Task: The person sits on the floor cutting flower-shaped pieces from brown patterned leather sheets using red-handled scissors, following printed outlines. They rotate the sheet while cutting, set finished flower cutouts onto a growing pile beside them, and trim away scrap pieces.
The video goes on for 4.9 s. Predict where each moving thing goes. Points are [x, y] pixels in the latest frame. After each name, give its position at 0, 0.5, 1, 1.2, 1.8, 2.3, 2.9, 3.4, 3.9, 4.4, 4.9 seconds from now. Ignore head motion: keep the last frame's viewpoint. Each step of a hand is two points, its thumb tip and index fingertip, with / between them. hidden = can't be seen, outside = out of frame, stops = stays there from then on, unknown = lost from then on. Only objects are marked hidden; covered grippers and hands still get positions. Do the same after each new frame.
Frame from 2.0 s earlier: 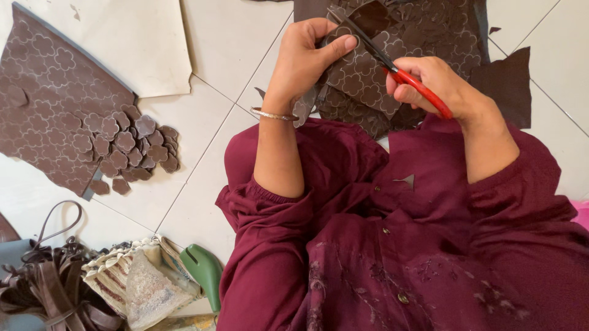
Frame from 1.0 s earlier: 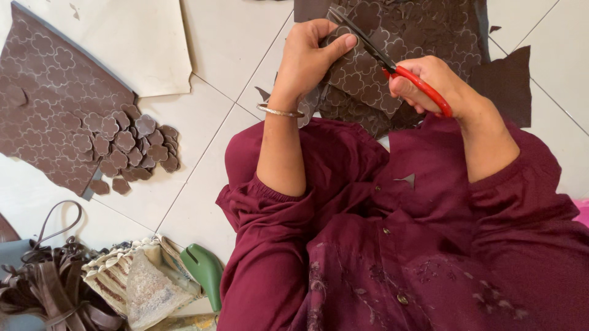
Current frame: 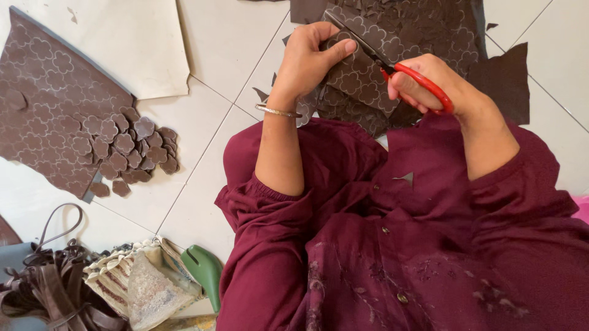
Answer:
red-handled scissors: [390, 68] [426, 43] [415, 41] [394, 53] [387, 59] [389, 60] [393, 59] [395, 58] [389, 62] [393, 64] [408, 52]
small brown leather flower piece: [340, 40] [385, 47] [338, 17] [337, 13] [349, 21] [348, 23] [346, 26] [346, 27] [349, 34] [350, 38] [374, 46]
left hand: [353, 43]/[348, 44] [380, 66]/[383, 54] [349, 31]/[348, 35] [337, 20]/[337, 29] [356, 28]/[354, 36] [356, 28]/[354, 34] [353, 31]/[346, 40] [353, 30]/[346, 43] [352, 32]/[347, 49] [352, 34]/[345, 53] [365, 73]/[379, 19]
right hand: [392, 78]/[396, 98] [403, 46]/[404, 48] [407, 40]/[390, 47] [386, 67]/[379, 64] [376, 77]/[371, 68] [384, 77]/[377, 73] [390, 77]/[385, 79] [393, 76]/[392, 82] [395, 70]/[387, 90] [394, 63]/[396, 94] [386, 60]/[392, 60]

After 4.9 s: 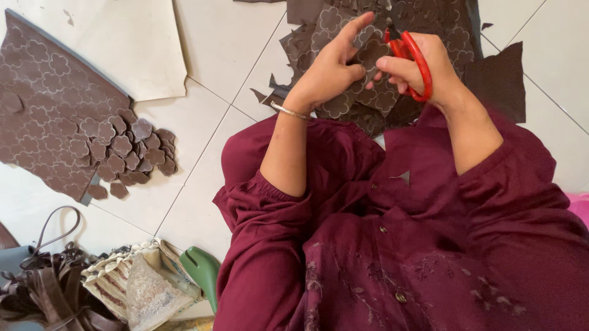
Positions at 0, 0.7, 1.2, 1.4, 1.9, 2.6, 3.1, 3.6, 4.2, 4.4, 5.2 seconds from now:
red-handled scissors: [403, 52] [393, 49] [384, 55] [385, 55] [387, 56] [386, 54] [398, 53] [397, 55] [385, 60] stops
small brown leather flower piece: [370, 46] [334, 17] [342, 20] [342, 20] [343, 19] [345, 19] [341, 22] [337, 26] [341, 29] [341, 27] [337, 26]
left hand: [361, 72]/[374, 19] [340, 22]/[340, 30] [354, 25]/[346, 37] [352, 25]/[343, 39] [352, 25]/[342, 40] [353, 23]/[346, 39] [349, 29]/[341, 39] [343, 38]/[333, 43] [350, 34]/[336, 0] [352, 31]/outside [347, 31]/outside
right hand: [382, 60]/[388, 60] [384, 59]/[374, 55] [378, 66]/[368, 65] [382, 63]/[371, 70] [394, 65]/[378, 77] [391, 63]/[380, 78] [404, 58]/[393, 80] [398, 55]/[398, 84] [378, 80]/[371, 66] [378, 82]/[369, 67] [386, 72]/[376, 81]

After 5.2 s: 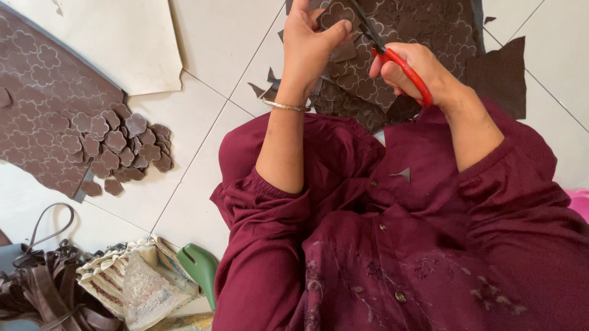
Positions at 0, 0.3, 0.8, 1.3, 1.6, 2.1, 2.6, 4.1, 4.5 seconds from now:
red-handled scissors: [385, 53] [385, 54] [386, 57] [382, 57] [383, 59] [453, 20] [484, 10] [484, 9] [547, 20]
small brown leather flower piece: [338, 18] [336, 18] [333, 21] [334, 25] [337, 29] [355, 36] [351, 31] hidden hidden
large flower-patterned brown leather sheet: [364, 69] [364, 69] [364, 69] [364, 69] [364, 69] [364, 69] [364, 69] [449, 16] [449, 18]
left hand: [347, 24]/outside [344, 25]/outside [340, 29]/outside [344, 42]/outside [344, 44]/outside [351, 52]/[351, 19] [377, 80]/[394, 62] [352, 66]/[355, 27] [385, 21]/outside
right hand: [387, 66]/[377, 76] [383, 63]/[381, 79] [382, 61]/[386, 85] [396, 54]/[376, 87] [398, 51]/[383, 88] outside/[427, 18] outside outside outside/[539, 9]

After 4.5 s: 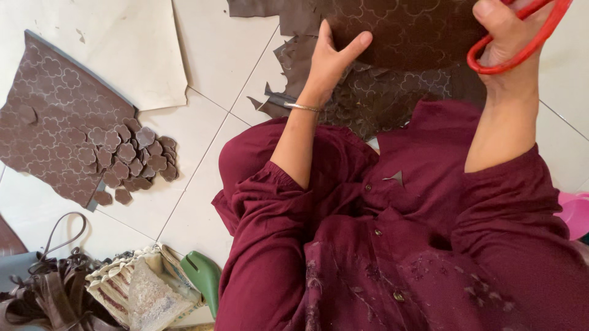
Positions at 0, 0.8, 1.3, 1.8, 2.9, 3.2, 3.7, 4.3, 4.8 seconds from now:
red-handled scissors: [515, 28] [511, 20] [486, 22] [399, 51] [382, 65] [391, 55] [389, 56] [382, 59] [383, 60]
large flower-patterned brown leather sheet: [405, 28] [404, 18] [386, 40] [272, 10] [301, 14] [302, 15] [268, 22] [289, 35] [288, 41]
left hand: [370, 35]/[344, 8] [345, 59]/[351, 18] [359, 57]/[363, 51] [310, 13]/outside [328, 27]/[324, 6] [312, 16]/[318, 4] [325, 11]/[330, 12] [362, 42]/[359, 12] [357, 33]/[369, 39]
right hand: [484, 3]/[508, 19] [485, 2]/outside outside [382, 60]/[384, 60] [369, 78]/[367, 74] [379, 62]/[372, 62] [390, 55]/[366, 63] [379, 71]/[361, 65] [382, 68]/[364, 68]

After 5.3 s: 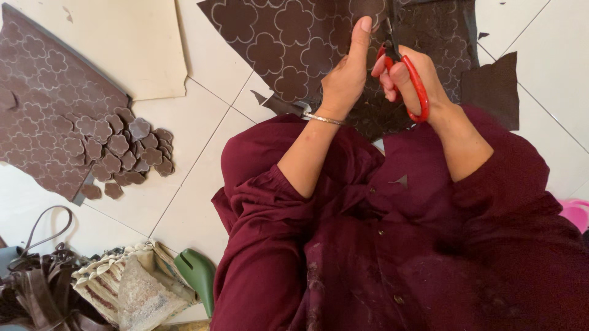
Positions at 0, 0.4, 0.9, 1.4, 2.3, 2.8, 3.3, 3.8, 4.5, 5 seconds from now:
red-handled scissors: [397, 60] [397, 57] [400, 55] [406, 52] [411, 53] [412, 56] [413, 56] [411, 58] [410, 61] [409, 64]
large flower-patterned brown leather sheet: [300, 39] [298, 39] [297, 37] [304, 36] [316, 33] [322, 39] [320, 39] [321, 40] stops
left hand: [363, 33]/[369, 27] [365, 33]/[369, 13] [363, 26]/[368, 24] [367, 36]/[372, 24] [373, 37]/[378, 37] [387, 50]/[388, 29] [386, 47]/[389, 33] [391, 65]/[392, 32] [387, 53]/[395, 44] [384, 51]/[405, 60]
right hand: [398, 66]/[381, 75] [397, 64]/[385, 75] [398, 58]/[389, 76] [406, 56]/[395, 73] [422, 59]/[395, 72] [427, 55]/[388, 72] [430, 54]/[395, 75] [427, 55]/[395, 78] [426, 56]/[395, 82] [427, 56]/[396, 83]

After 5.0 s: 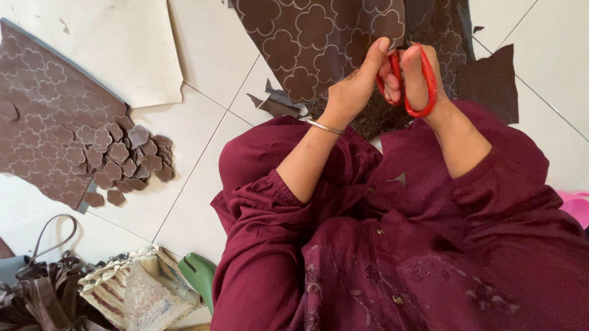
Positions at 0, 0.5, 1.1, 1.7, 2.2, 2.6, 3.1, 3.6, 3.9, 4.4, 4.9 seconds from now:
red-handled scissors: [403, 62] [405, 62] [405, 63] [406, 61] [400, 55] [399, 51] [401, 46] [411, 36] [429, 37] [430, 33] [439, 35]
large flower-patterned brown leather sheet: [320, 41] [324, 42] [326, 42] [326, 42] [318, 41] [319, 43] [323, 44] [323, 47] [346, 31] [352, 23] [355, 21]
left hand: [379, 49]/[400, 57] [383, 51]/[398, 72] [383, 53]/[398, 75] [383, 53]/[397, 72] [372, 58]/[378, 64] [369, 63]/[375, 64] [372, 67]/[374, 63] [373, 67]/[375, 64] [353, 55]/[361, 55] [348, 39]/[353, 35] [352, 39]/[358, 31]
right hand: [420, 53]/[392, 80] [422, 48]/[394, 82] [423, 48]/[394, 83] [426, 41]/[390, 70] [417, 34]/[382, 72] [419, 26]/[386, 74] [423, 19]/[383, 77] [395, 40]/[396, 55] [397, 45]/[409, 46] [401, 40]/[413, 41] [409, 35]/[422, 41]

